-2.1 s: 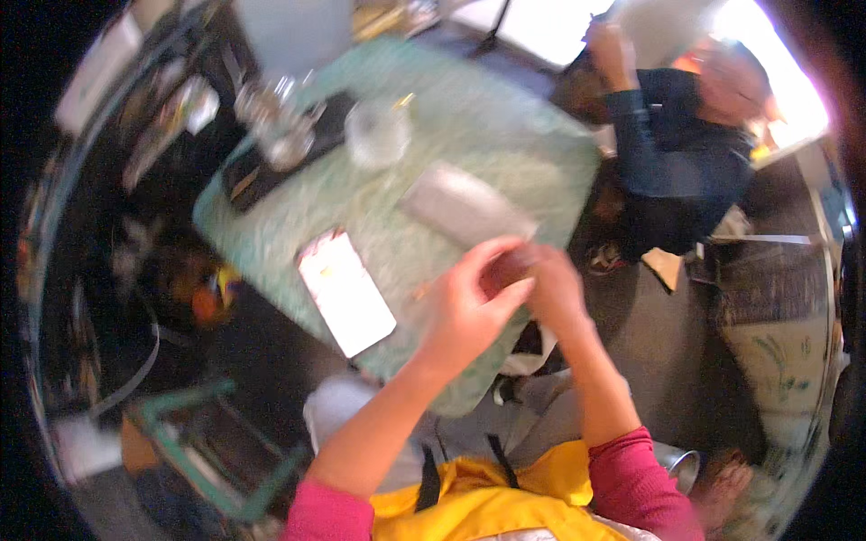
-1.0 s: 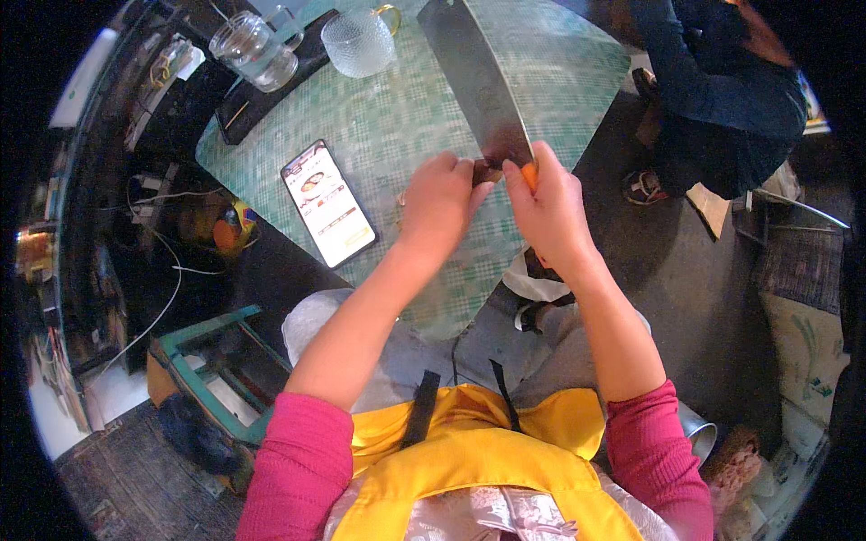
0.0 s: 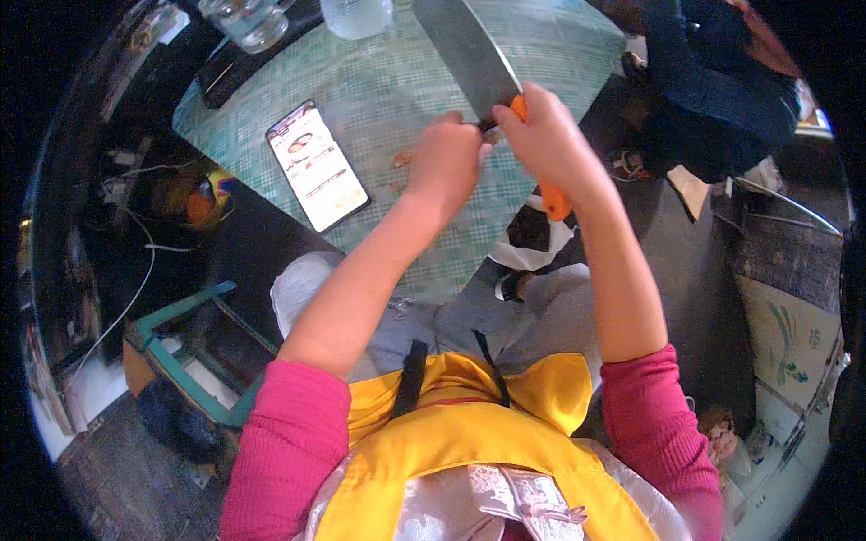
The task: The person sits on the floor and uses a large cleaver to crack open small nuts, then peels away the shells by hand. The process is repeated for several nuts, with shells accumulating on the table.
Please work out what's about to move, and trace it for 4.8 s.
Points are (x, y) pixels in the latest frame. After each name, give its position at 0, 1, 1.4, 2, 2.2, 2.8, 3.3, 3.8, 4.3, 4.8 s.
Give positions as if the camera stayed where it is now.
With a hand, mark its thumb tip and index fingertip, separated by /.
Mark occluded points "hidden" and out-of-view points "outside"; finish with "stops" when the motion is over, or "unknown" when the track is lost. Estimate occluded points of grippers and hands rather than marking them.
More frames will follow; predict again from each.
cleaver with orange handle: (484, 76) (529, 86) (549, 60) (561, 67) (682, 78) (568, 60) (553, 64) (548, 72) (405, 104) (414, 178)
brown chestnut: (483, 131) (483, 133) (483, 119) (478, 111) (413, 70) (463, 105) (471, 115) (480, 107) (489, 92) (477, 106)
left hand: (478, 150)/(479, 139) (498, 144)/(482, 130) (495, 125)/(495, 110) (484, 121)/(485, 99) (417, 79)/(412, 63) (477, 127)/(470, 83) (486, 133)/(480, 95) (492, 120)/(485, 86) (445, 90)/(481, 91) (446, 90)/(480, 92)
right hand: (495, 113)/(509, 117) (529, 123)/(535, 131) (545, 130)/(549, 121) (534, 147)/(543, 143) (614, 136)/(624, 139) (557, 122)/(554, 122) (557, 117)/(558, 125) (560, 110)/(563, 139) (521, 164)/(518, 125) (508, 177)/(507, 154)

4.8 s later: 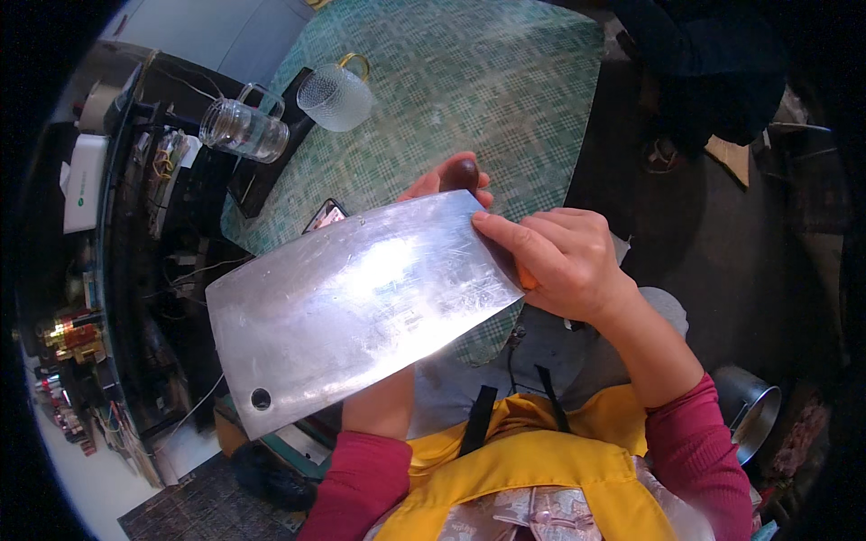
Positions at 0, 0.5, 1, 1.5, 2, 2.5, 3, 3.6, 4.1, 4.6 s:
cleaver with orange handle: (395, 287) (385, 296) (371, 283) (374, 265) (369, 289) (512, 77) (492, 94) (486, 102) stops
brown chestnut: (459, 176) (449, 193) (438, 203) (437, 192) (421, 217) (423, 249) (436, 223) (448, 213) (440, 216) (477, 202)
left hand: (420, 176)/(461, 157) (430, 174)/(463, 172) (413, 174)/(453, 188) (402, 191)/(447, 186) (392, 219)/(415, 203) (393, 220)/(438, 229) (405, 200)/(437, 197) (425, 196)/(443, 197) (401, 192)/(428, 198) (486, 199)/(473, 182)
right hand: (501, 242)/(488, 225) (495, 255)/(477, 227) (481, 256)/(464, 229) (461, 249)/(445, 222) (444, 268)/(425, 243) (530, 131)/(536, 99) (509, 141)/(508, 123) (455, 205)/(454, 208) (456, 176)/(426, 184) (484, 154)/(462, 199)

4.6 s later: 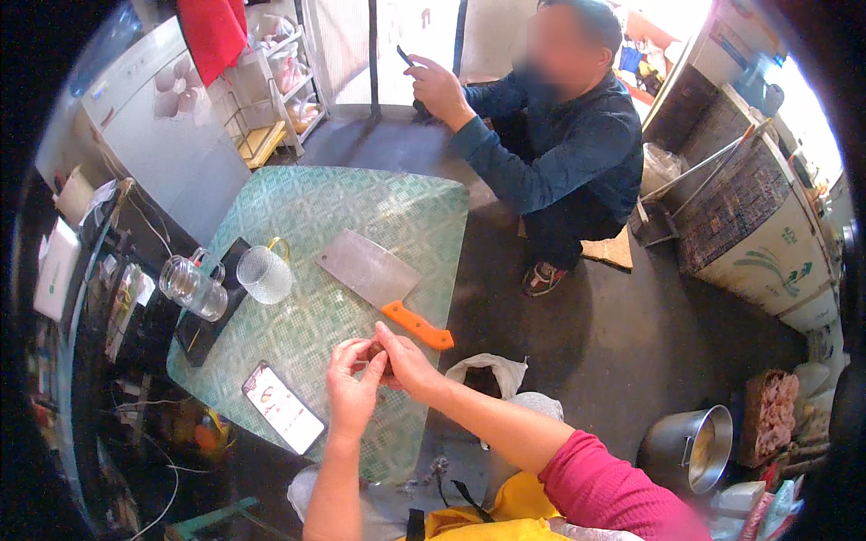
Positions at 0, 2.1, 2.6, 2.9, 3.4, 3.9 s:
brown chestnut: (377, 360) (394, 359) (405, 374) (405, 378) hidden hidden
left hand: (383, 356)/(373, 344) (375, 368)/(373, 350) (392, 378)/(386, 378) (385, 384)/(388, 381) (395, 376)/(384, 361) (385, 370)/(374, 359)
right hand: (378, 323)/(366, 358) (388, 334)/(386, 361) (387, 349)/(405, 373) (389, 349)/(407, 372) (388, 343)/(403, 359) (384, 333)/(397, 347)

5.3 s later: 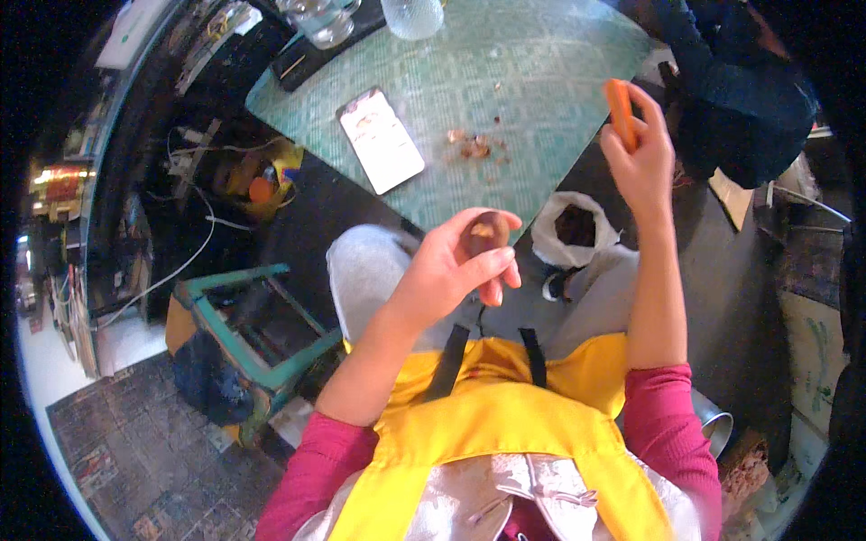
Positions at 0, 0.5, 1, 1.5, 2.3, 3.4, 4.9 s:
cleaver with orange handle: (617, 97) (443, 440) (443, 454) (443, 479) stops
brown chestnut: (486, 234) (472, 367) (468, 383) (468, 417) (472, 401) (478, 395) (480, 399)
left hand: (507, 252)/(513, 228) (473, 370)/(474, 352) (476, 411)/(481, 370) (489, 442)/(485, 410) (459, 430)/(487, 397) (470, 422)/(486, 383) (483, 425)/(505, 390)
right hand: (604, 130)/(621, 86) (521, 433)/(507, 408) (523, 440)/(501, 421) (524, 456)/(496, 442) (527, 453)/(499, 437) stops

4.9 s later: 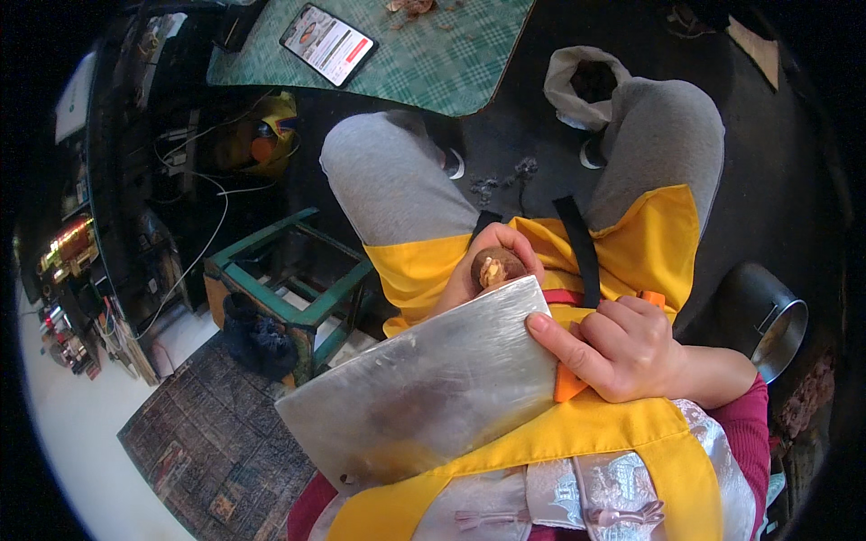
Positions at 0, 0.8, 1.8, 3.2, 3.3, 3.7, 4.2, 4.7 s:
cleaver with orange handle: (449, 376) (455, 352) (458, 364) (452, 390) (451, 388) (446, 375) stops
brown chestnut: (495, 269) (487, 233) (490, 270) (475, 304) (479, 297) (491, 275) (488, 284) (499, 270)
left hand: (501, 302)/(532, 255) (466, 226)/(498, 190) (509, 299)/(497, 235) (490, 338)/(491, 277) (482, 343)/(489, 282) (507, 298)/(497, 243) (490, 319)/(499, 257) (515, 299)/(512, 243)
right hand: (580, 343)/(533, 318) (581, 330)/(539, 298) (571, 334)/(533, 314) (571, 354)/(532, 341) (576, 350)/(542, 331) (577, 346)/(531, 323) (572, 344)/(531, 326) (582, 348)/(533, 319)

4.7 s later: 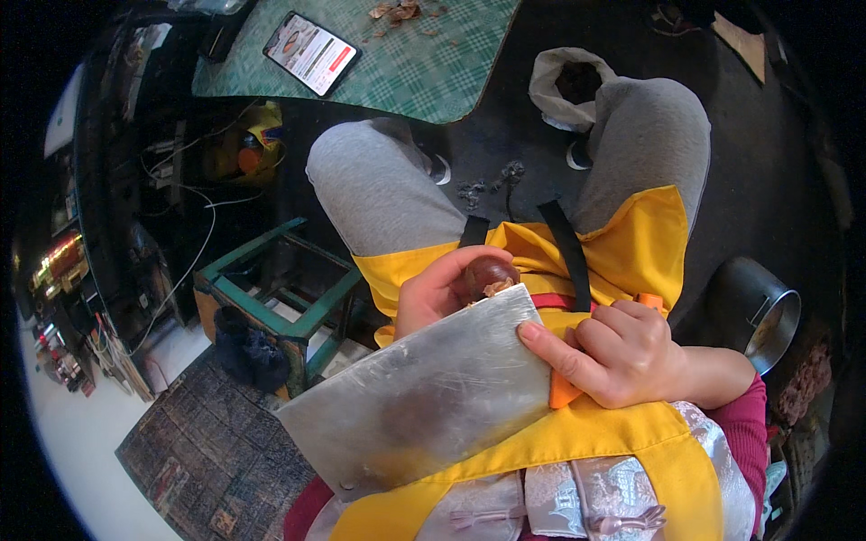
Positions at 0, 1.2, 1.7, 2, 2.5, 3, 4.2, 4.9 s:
cleaver with orange handle: (444, 384) (441, 386) (441, 385) (440, 397) (439, 389) (433, 377) (433, 382) (435, 400)
brown chestnut: (490, 279) (471, 278) (480, 290) (473, 310) (473, 296) (473, 282) (478, 288) (469, 302)
left hand: (507, 307)/(502, 251) (491, 297)/(488, 255) (491, 314)/(487, 270) (493, 335)/(484, 295) (467, 350)/(476, 301) (456, 310)/(481, 260) (480, 311)/(484, 278) (473, 301)/(470, 270)

